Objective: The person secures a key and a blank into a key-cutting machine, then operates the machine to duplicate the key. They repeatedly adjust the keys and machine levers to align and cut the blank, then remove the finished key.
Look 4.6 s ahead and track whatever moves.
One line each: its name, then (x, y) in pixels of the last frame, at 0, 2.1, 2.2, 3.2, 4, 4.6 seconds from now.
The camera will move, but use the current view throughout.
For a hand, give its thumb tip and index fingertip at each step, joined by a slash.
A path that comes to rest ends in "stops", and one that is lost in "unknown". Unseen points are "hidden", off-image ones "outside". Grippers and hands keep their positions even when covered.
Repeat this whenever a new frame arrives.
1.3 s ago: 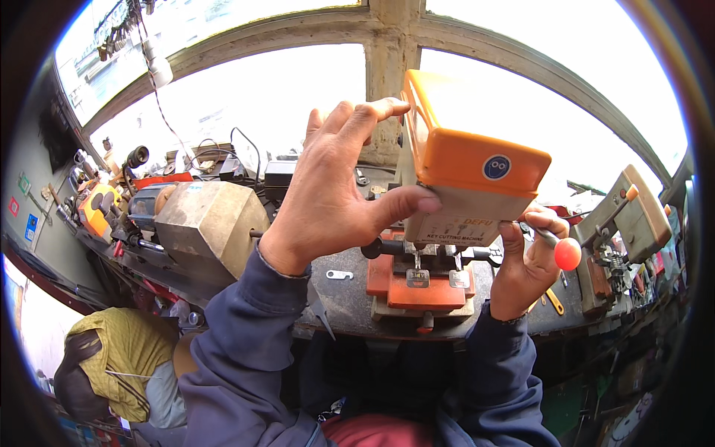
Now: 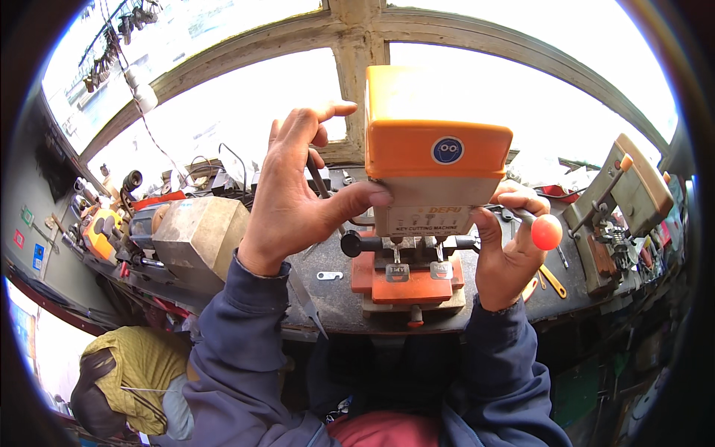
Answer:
feed lever with red ball knob: (543, 230) (553, 231) (552, 231) (549, 245) (552, 216) (538, 186)
right hand: (472, 205)/(499, 204) (480, 210)/(509, 203) (480, 210)/(508, 205) (480, 211)/(509, 210) (476, 210)/(501, 192) (469, 214)/(500, 173)

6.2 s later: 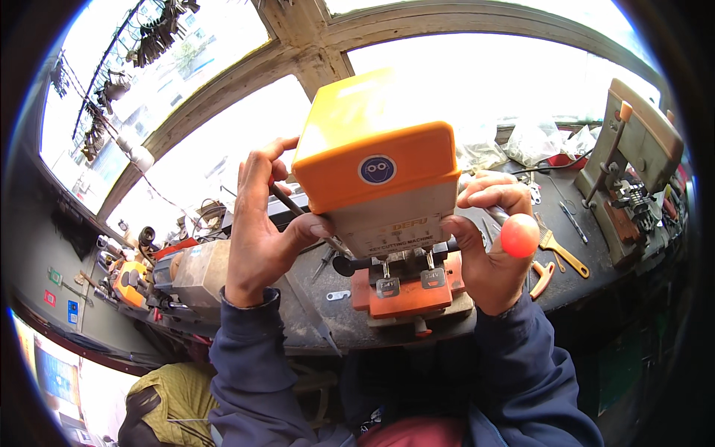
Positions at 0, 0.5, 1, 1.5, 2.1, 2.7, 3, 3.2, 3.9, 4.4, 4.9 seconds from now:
feed lever with red ball knob: (516, 234) (525, 224) (525, 243) (529, 242) (539, 229) (539, 225) (536, 241) (543, 219) (543, 222) (536, 238) (538, 198)
bent metal carriage lever: (288, 203) (286, 208) (286, 207) (290, 214) (293, 224) (288, 216) (292, 220) (292, 221) (289, 218) (289, 221) (286, 213)
orange sliding carriage with key clamps: (409, 292) (402, 296) (401, 295) (395, 297) (387, 299) (389, 297) (389, 296) (388, 296) (385, 298) (387, 299) (392, 298)
left hand: (342, 229)/(294, 143) (351, 231)/(306, 150) (352, 231)/(303, 143) (359, 230)/(307, 145) (364, 225)/(307, 143) (363, 228)/(305, 143) (362, 225)/(308, 144) (362, 226)/(307, 145) (365, 228)/(306, 138) (365, 229)/(306, 144) (356, 226)/(300, 141)
right hand: (441, 219)/(473, 205) (445, 216)/(473, 198) (445, 215)/(475, 207) (449, 215)/(480, 206) (457, 209)/(486, 198) (455, 214)/(485, 200) (455, 214)/(485, 203) (458, 213)/(488, 193) (457, 213)/(486, 196) (453, 216)/(485, 203) (454, 213)/(477, 185)

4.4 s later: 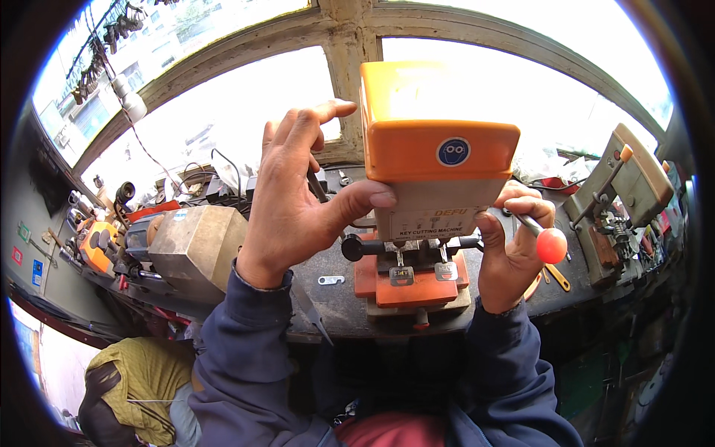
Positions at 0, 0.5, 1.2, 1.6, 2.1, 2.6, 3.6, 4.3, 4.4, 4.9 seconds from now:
feed lever with red ball knob: (547, 244) (553, 210) (537, 237) (546, 227) (556, 199) (554, 200) (552, 227) (560, 205) (558, 224) (558, 225)
bent metal carriage lever: (318, 190) (317, 180) (320, 176) (315, 183) (313, 187) (315, 185) (316, 191) hidden hidden hidden
orange sliding carriage with key clamps: (416, 285) (419, 284) (426, 284) (420, 288) (416, 290) (419, 288) (413, 289) (404, 293) stops
left hand: (409, 209)/(345, 113) (400, 205)/(338, 109) (390, 205)/(333, 107) (404, 206)/(344, 118) (404, 207)/(348, 121) (401, 204)/(343, 124) (404, 203)/(348, 120) (412, 205)/(356, 123) stops
right hand: (476, 213)/(506, 206) (474, 210)/(503, 188) (467, 214)/(497, 206) (469, 218)/(500, 195) (472, 210)/(502, 183) (470, 209)/(505, 188) (473, 211)/(509, 200) (479, 207)/(507, 188) (479, 207)/(510, 197) (479, 207)/(513, 198)

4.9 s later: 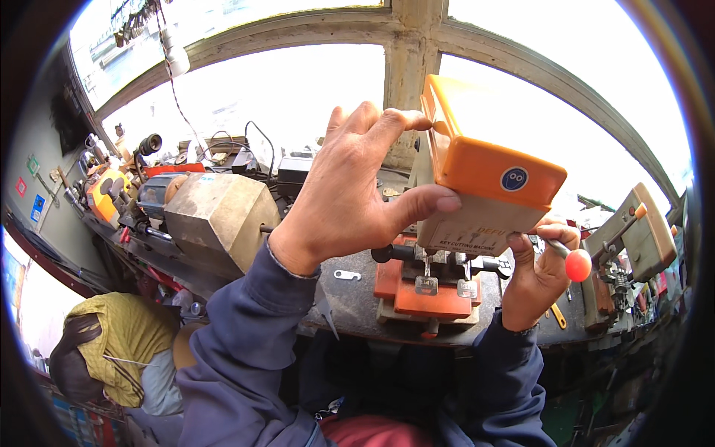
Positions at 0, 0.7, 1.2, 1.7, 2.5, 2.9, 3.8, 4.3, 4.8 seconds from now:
feed lever with red ball knob: (574, 263) (578, 254) (574, 264) (579, 242) (569, 259) (580, 212) (564, 284) (570, 272) (563, 281)
orange sliding carriage with key clamps: (432, 298) (436, 299) (438, 296) (441, 298) (448, 295) (445, 295) (441, 297) stops
left hand: (461, 218)/(415, 127) (456, 216)/(407, 131) (454, 218)/(408, 128) (452, 215)/(403, 135) (453, 211)/(402, 129) (454, 213)/(402, 138) (455, 212)/(412, 136) stops
right hand: (508, 232)/(540, 230) (506, 233)/(538, 219) (507, 233)/(539, 232) (505, 230)/(534, 219) (501, 233)/(532, 229) (501, 230)/(538, 205) (505, 238)/(535, 241) (504, 237)/(539, 233) (504, 239)/(535, 239)

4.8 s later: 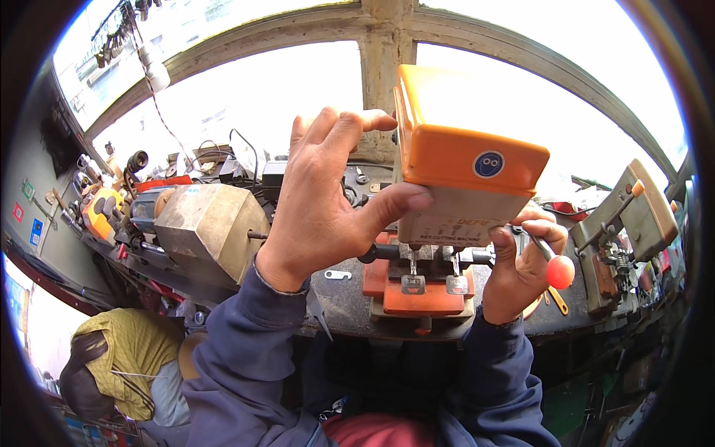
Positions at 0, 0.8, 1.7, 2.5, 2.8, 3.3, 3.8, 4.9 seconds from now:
feed lever with red ball knob: (557, 268) (558, 266) (559, 267) (560, 262) (556, 270) (559, 257) (559, 245) (560, 251)
left hand: (432, 209)/(381, 128) (432, 206)/(383, 124) (431, 208)/(387, 126) (433, 204)/(389, 126) (430, 206)/(386, 122) (433, 216)/(378, 114) (433, 207)/(379, 128) (436, 210)/(377, 127)
right hand: (492, 228)/(525, 226) (489, 227)/(525, 222) (490, 225)/(526, 221) (490, 226)/(525, 222) (488, 227)/(524, 228) (487, 227)/(522, 221) (482, 229)/(518, 209) (485, 225)/(520, 228)

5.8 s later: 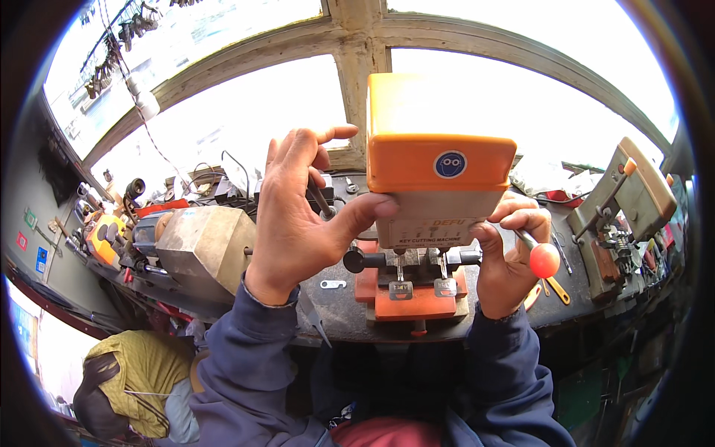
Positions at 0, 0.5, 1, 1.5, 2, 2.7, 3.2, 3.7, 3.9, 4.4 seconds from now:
feed lever with red ball knob: (542, 257) (546, 240) (550, 221) (536, 255) (543, 215) (536, 243) (541, 256) (545, 254) (546, 257) (551, 245)
left hand: (411, 212)/(349, 137) (407, 213)/(349, 138) (403, 214)/(347, 143) (396, 212)/(343, 148) (393, 209)/(338, 146) (391, 209)/(337, 150) (403, 210)/(346, 152) (407, 214)/(350, 151) (408, 214)/(352, 146) (407, 213)/(352, 143)
right hand: (468, 224)/(502, 220) (470, 224)/(502, 210) (471, 219)/(501, 200) (468, 223)/(497, 220) (466, 225)/(495, 198) (463, 226)/(496, 211) (468, 225)/(501, 222) (475, 222)/(506, 220) (475, 222)/(507, 223) (478, 223)/(508, 214)

